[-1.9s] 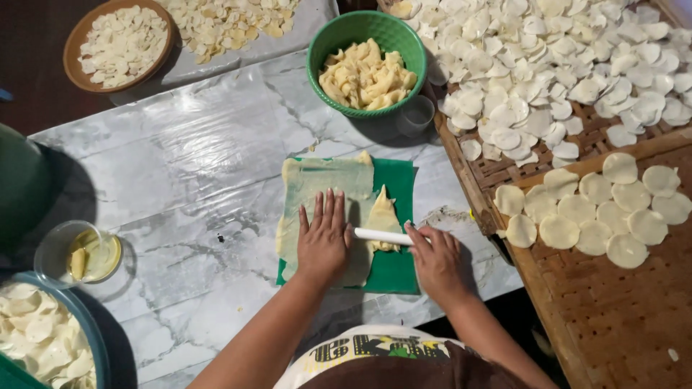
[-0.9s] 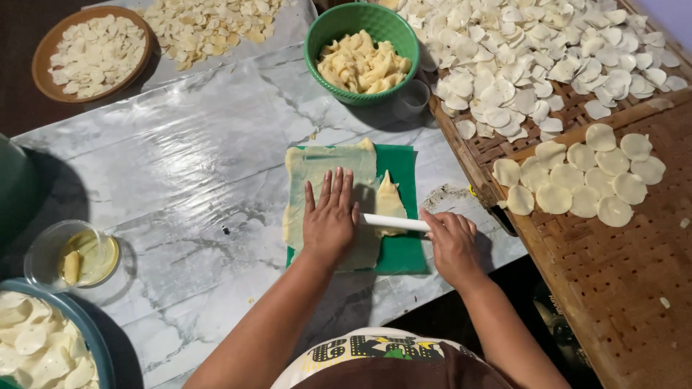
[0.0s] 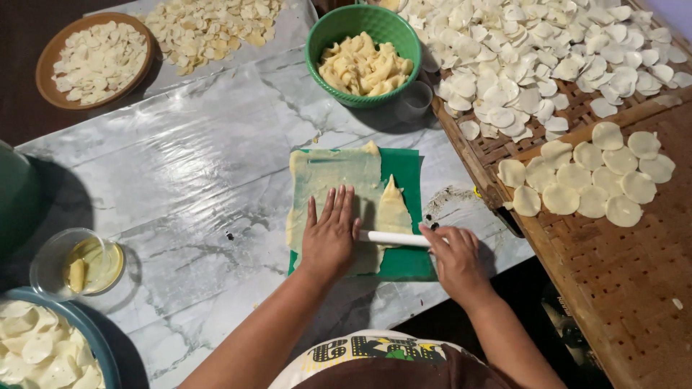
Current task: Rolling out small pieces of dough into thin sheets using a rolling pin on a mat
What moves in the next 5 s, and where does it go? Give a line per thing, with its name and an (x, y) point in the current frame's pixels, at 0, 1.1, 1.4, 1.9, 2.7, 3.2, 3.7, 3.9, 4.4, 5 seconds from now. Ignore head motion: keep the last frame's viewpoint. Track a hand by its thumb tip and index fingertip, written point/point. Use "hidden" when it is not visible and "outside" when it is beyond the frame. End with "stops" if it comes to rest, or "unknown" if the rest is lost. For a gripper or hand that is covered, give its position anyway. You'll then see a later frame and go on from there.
white rolling pin: (394, 239) (388, 234) (385, 253) (386, 271) (381, 191) (380, 185) (376, 181) (377, 195) (380, 195) (373, 218)
left hand: (361, 221)/(352, 189) (363, 196)/(346, 162) (359, 234)/(347, 199) (319, 270)/(352, 241) (360, 154)/(344, 124) (353, 156)/(339, 121) (350, 152)/(334, 123) (349, 186)/(340, 157) (350, 185)/(343, 152) (341, 199)/(331, 164)
right hand: (432, 247)/(422, 229) (414, 205)/(429, 179) (410, 248)/(421, 218) (433, 287)/(418, 259) (395, 166)/(404, 137) (411, 195)/(406, 176) (387, 181)/(409, 148) (393, 222)/(409, 185) (392, 216)/(410, 180) (398, 210)/(413, 178)

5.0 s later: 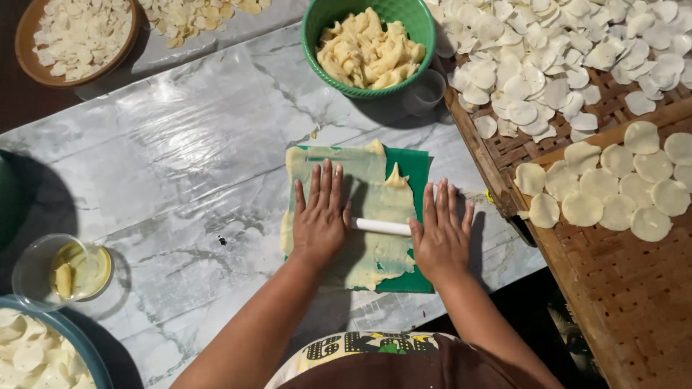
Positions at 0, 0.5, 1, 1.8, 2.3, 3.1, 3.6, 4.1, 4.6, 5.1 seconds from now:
white rolling pin: (383, 227) (382, 240) (381, 255) (390, 179) (390, 174) (389, 186) (391, 176) (390, 162) (388, 152) (386, 142)
left hand: (349, 205)/(338, 167) (348, 211)/(333, 171) (351, 223)/(333, 186) (347, 174)/(362, 154) (368, 165)/(355, 131) (364, 193)/(353, 156) (367, 171)/(354, 136) (359, 148)/(347, 118) (355, 135)/(345, 105) (353, 116)/(338, 89)
right hand: (410, 219)/(428, 185) (415, 216)/(428, 183) (414, 228)/(424, 195) (445, 195)/(434, 171) (412, 182)/(430, 147) (405, 217)/(424, 178) (422, 190)/(419, 170) (411, 177)/(431, 142) (404, 156)/(429, 124) (399, 148)/(422, 114)

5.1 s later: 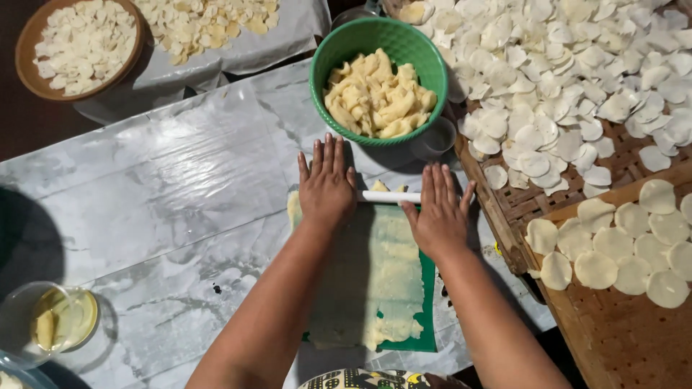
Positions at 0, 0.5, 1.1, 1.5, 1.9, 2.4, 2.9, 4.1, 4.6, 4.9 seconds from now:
white rolling pin: (387, 197) (388, 204) (379, 204) (387, 196) (384, 201) (386, 206) (391, 211) (386, 208) (390, 218) (387, 222)
small dough scrap: (378, 186) (378, 186) (388, 186) (430, 224) (420, 221) (416, 206) stops
left hand: (353, 170)/(339, 139) (355, 181)/(337, 149) (353, 178)/(334, 148) (352, 166)/(331, 136) (371, 198)/(374, 184) (381, 207)/(385, 195) (389, 191)/(370, 160) (371, 224)/(369, 200) (372, 219)/(365, 202) (360, 192)/(336, 159)
right hand: (401, 202)/(427, 169) (419, 215)/(424, 195) (395, 184)/(399, 177) (436, 230)/(435, 215) (430, 220)/(423, 216) (449, 230)/(430, 199) (414, 209)/(432, 176) (438, 224)/(436, 201) (447, 220)/(439, 203) (423, 203)/(445, 171)

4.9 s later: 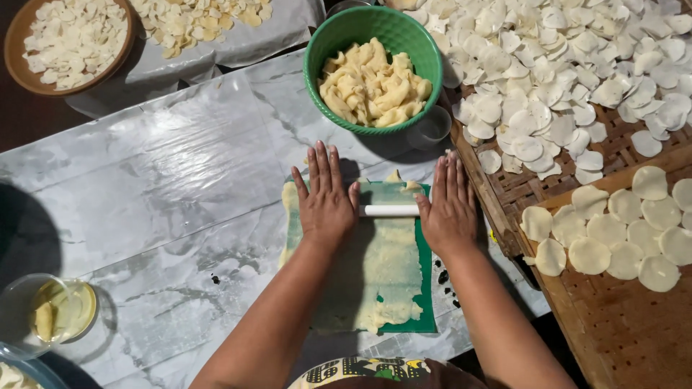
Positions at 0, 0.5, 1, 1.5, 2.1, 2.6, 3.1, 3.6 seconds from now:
white rolling pin: (384, 211) (376, 260) (345, 231) (346, 199) (341, 198) (338, 238) (341, 264) (339, 271)
left hand: (357, 182)/(332, 149) (328, 264)/(341, 240) (299, 238)/(289, 207) (294, 157)/(276, 131) (288, 158)/(262, 130) (271, 225)/(250, 186) (278, 243)/(254, 204) (285, 236)/(264, 197)
right hand: (420, 192)/(441, 159) (439, 267)/(429, 249) (334, 255)/(340, 215) (338, 177)/(357, 148) (332, 181)/(350, 147) (347, 245)/(349, 215) (348, 279)/(366, 238) (359, 256)/(372, 218)

